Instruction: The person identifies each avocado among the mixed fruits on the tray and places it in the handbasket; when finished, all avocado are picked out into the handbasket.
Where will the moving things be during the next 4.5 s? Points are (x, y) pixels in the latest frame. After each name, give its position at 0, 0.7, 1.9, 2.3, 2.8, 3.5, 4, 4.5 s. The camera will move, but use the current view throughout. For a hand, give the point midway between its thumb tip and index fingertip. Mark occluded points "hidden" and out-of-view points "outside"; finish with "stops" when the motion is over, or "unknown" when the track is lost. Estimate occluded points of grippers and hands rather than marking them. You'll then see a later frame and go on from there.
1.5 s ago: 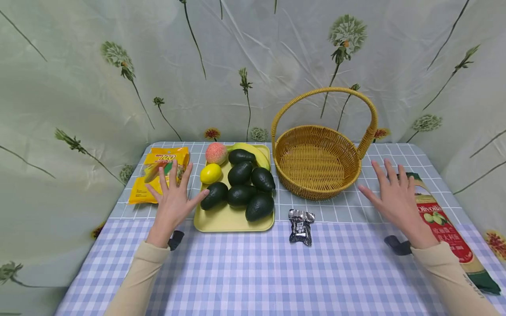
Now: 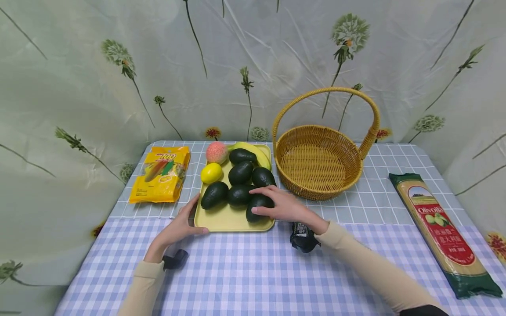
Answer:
dark green avocado: (259, 208) (264, 206) (309, 143) (307, 141) (296, 151) stops
right hand: (248, 203) (256, 204) (307, 137) (303, 136) (296, 147) (301, 140) (263, 176) (233, 194)

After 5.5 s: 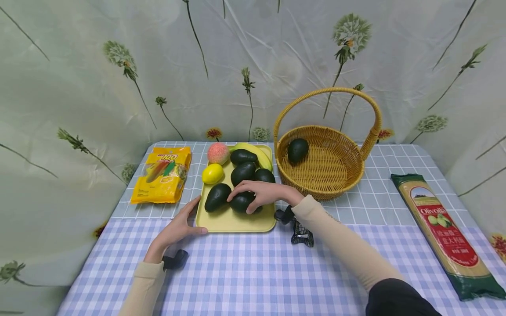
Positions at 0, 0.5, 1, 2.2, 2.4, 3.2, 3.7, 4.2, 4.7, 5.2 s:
dark green avocado: (244, 203) (256, 193) (292, 167) (320, 144) (318, 147) (331, 151) stops
dark green avocado: (217, 197) (217, 197) (217, 197) (217, 197) (217, 197) (217, 197) (217, 197) (237, 207) (235, 209) (246, 199)
right hand: (236, 208) (247, 193) (288, 164) (315, 139) (314, 142) (311, 141) (267, 180) (232, 200) (223, 207) (237, 197)

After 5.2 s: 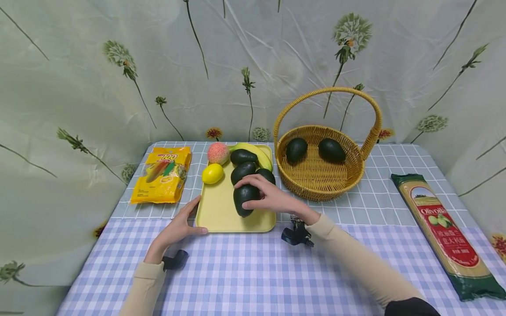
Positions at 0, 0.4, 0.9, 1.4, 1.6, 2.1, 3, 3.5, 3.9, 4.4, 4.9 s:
dark green avocado: (246, 199) (278, 175) (317, 155) (320, 149) (320, 152) (317, 160) stops
right hand: (237, 197) (273, 172) (312, 151) (316, 145) (313, 148) (314, 153) (296, 159) (263, 179) (253, 181) (253, 180) (272, 173)

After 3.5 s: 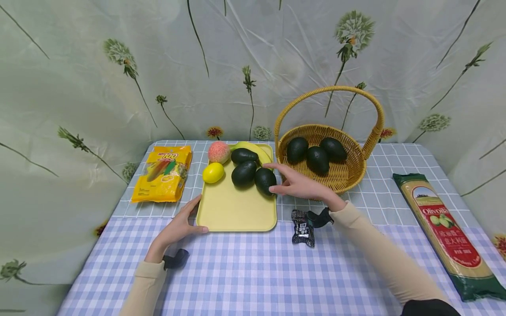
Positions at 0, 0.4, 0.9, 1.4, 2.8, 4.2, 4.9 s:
dark green avocado: (266, 181) (264, 180) (263, 181) (277, 176) (340, 158) (340, 167) (340, 167)
right hand: (264, 178) (254, 180) (254, 179) (273, 173) (335, 156) (286, 167) (251, 176)

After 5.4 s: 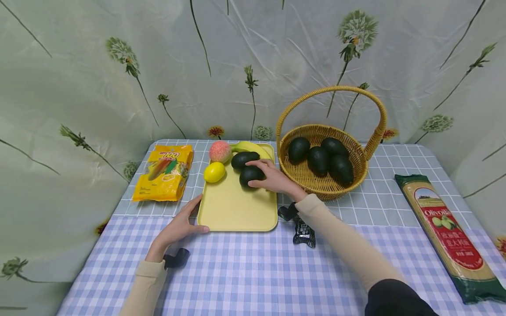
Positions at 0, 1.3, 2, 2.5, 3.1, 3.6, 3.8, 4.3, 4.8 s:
dark green avocado: (251, 176) (292, 165) (303, 161) (298, 170) stops
right hand: (245, 174) (288, 162) (299, 158) (293, 167) (294, 159) (258, 166) (248, 165) (240, 159) (236, 160)

